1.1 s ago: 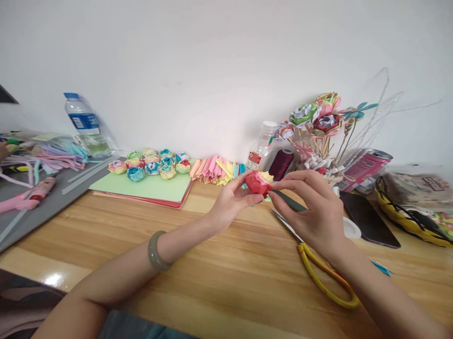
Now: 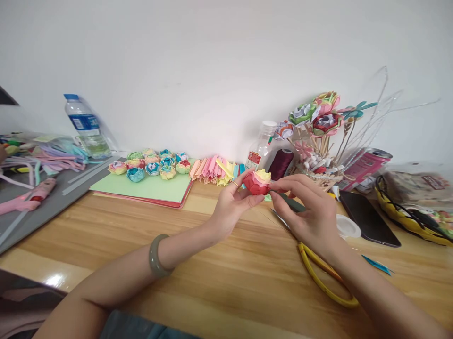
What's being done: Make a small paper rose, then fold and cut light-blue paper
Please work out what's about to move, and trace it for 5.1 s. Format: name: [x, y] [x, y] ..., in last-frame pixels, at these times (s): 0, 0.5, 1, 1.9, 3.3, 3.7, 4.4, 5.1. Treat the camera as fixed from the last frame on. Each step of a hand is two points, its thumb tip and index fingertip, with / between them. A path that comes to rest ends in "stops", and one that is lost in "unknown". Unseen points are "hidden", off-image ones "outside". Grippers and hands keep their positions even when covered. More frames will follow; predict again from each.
red, pink and yellow paper rose: [258, 183] [257, 182] [255, 181] [260, 182] [267, 184] [266, 179] [260, 178] [261, 184]
left hand: [265, 195]/[257, 171] [265, 197]/[256, 166] [260, 190]/[252, 165] [257, 190]/[255, 168] [258, 193]/[266, 169] [257, 189]/[266, 164] [260, 186]/[260, 165] [260, 186]/[260, 174]
right hand: [275, 195]/[269, 190] [268, 195]/[265, 192] [270, 192]/[265, 194] [266, 193]/[268, 191] [283, 196]/[280, 195] [274, 197]/[274, 194] [268, 187]/[270, 185] [274, 192]/[270, 194]

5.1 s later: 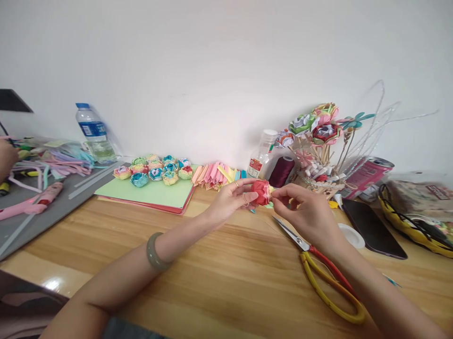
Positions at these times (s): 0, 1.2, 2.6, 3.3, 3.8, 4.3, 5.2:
left hand: [261, 194]/[261, 182] [260, 194]/[257, 183] [261, 196]/[258, 186] [264, 201]/[262, 188] [264, 202]/[262, 185] [266, 202]/[261, 188] [258, 200]/[251, 188]

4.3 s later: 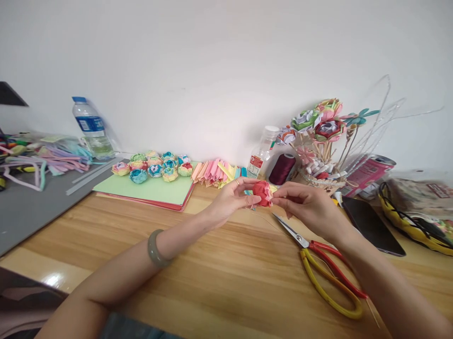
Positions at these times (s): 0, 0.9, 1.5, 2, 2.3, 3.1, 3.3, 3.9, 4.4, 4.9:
left hand: [267, 199]/[262, 185] [259, 198]/[252, 185] [255, 192]/[256, 181] [251, 182]/[267, 185] [251, 181]/[264, 181] [269, 210]/[267, 186] [268, 204]/[264, 186] [268, 206]/[266, 178] stops
right hand: [271, 200]/[270, 205] [273, 195]/[272, 193] [282, 199]/[271, 189] [281, 197]/[273, 193] [276, 198]/[273, 197] [279, 198]/[271, 194] [277, 201]/[267, 193] [274, 198]/[271, 204] [273, 199]/[272, 198] [274, 198]/[273, 198]

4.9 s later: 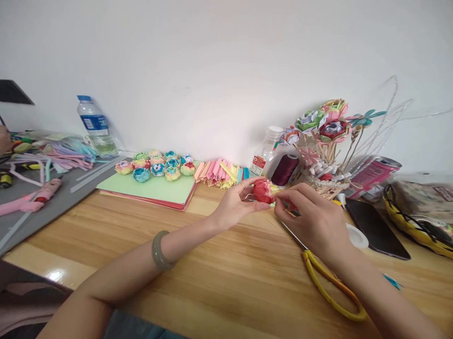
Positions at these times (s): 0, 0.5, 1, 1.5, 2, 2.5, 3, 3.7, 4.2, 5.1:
red, pink and yellow paper rose: [265, 191] [262, 190] [263, 189] [265, 190] [265, 194] [265, 196] [267, 198] [266, 198] [265, 196] [265, 203]
left hand: [274, 208]/[267, 180] [273, 207]/[264, 178] [274, 208]/[266, 177] [273, 209]/[266, 178] [273, 212]/[268, 181] [274, 215]/[269, 183] [275, 218]/[272, 183] [274, 218]/[269, 185] [271, 216]/[267, 184] [260, 190]/[267, 198]
right hand: [277, 199]/[277, 199] [275, 197]/[272, 198] [275, 197]/[274, 203] [275, 199]/[276, 205] [276, 202]/[271, 206] [276, 203]/[272, 206] [273, 206]/[279, 212] [274, 206]/[276, 212] [273, 203]/[272, 209] [283, 201]/[276, 203]

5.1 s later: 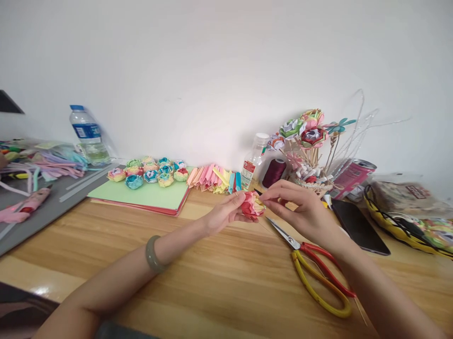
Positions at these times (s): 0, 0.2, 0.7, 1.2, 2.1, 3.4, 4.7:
red, pink and yellow paper rose: [252, 205] [250, 210] [247, 218] [247, 223] [250, 205] [252, 198] [252, 194]
left hand: [247, 194]/[255, 201] [246, 192]/[257, 212] [243, 190]/[255, 226] [251, 195]/[261, 232] [247, 196]/[254, 194] [255, 204]/[244, 191] [245, 193]/[249, 180]
right hand: [267, 202]/[261, 205] [262, 206]/[255, 208] [256, 211]/[252, 215] [252, 213]/[257, 215] [259, 204]/[260, 210] [266, 203]/[267, 199] [266, 200]/[262, 196]

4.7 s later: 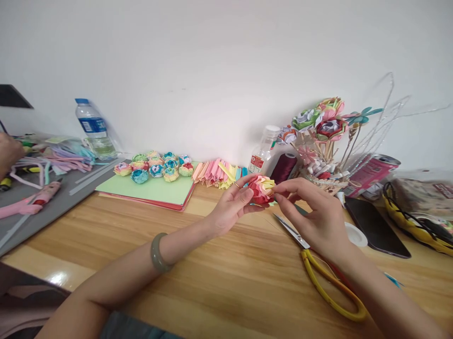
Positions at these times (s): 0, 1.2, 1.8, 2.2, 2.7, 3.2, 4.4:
red, pink and yellow paper rose: [262, 190] [259, 195] [261, 194] [261, 194] [262, 194] [261, 195] [266, 201]
left hand: [255, 189]/[259, 176] [265, 203]/[260, 183] [267, 206]/[263, 182] [266, 206]/[262, 181] [268, 208]/[263, 184] [270, 210]/[260, 185] [268, 223]/[268, 188]
right hand: [278, 197]/[273, 193] [274, 200]/[272, 203] [279, 199]/[274, 200] [272, 199]/[268, 204] [280, 202]/[274, 205] [280, 200]/[272, 204] [272, 208]/[278, 216]

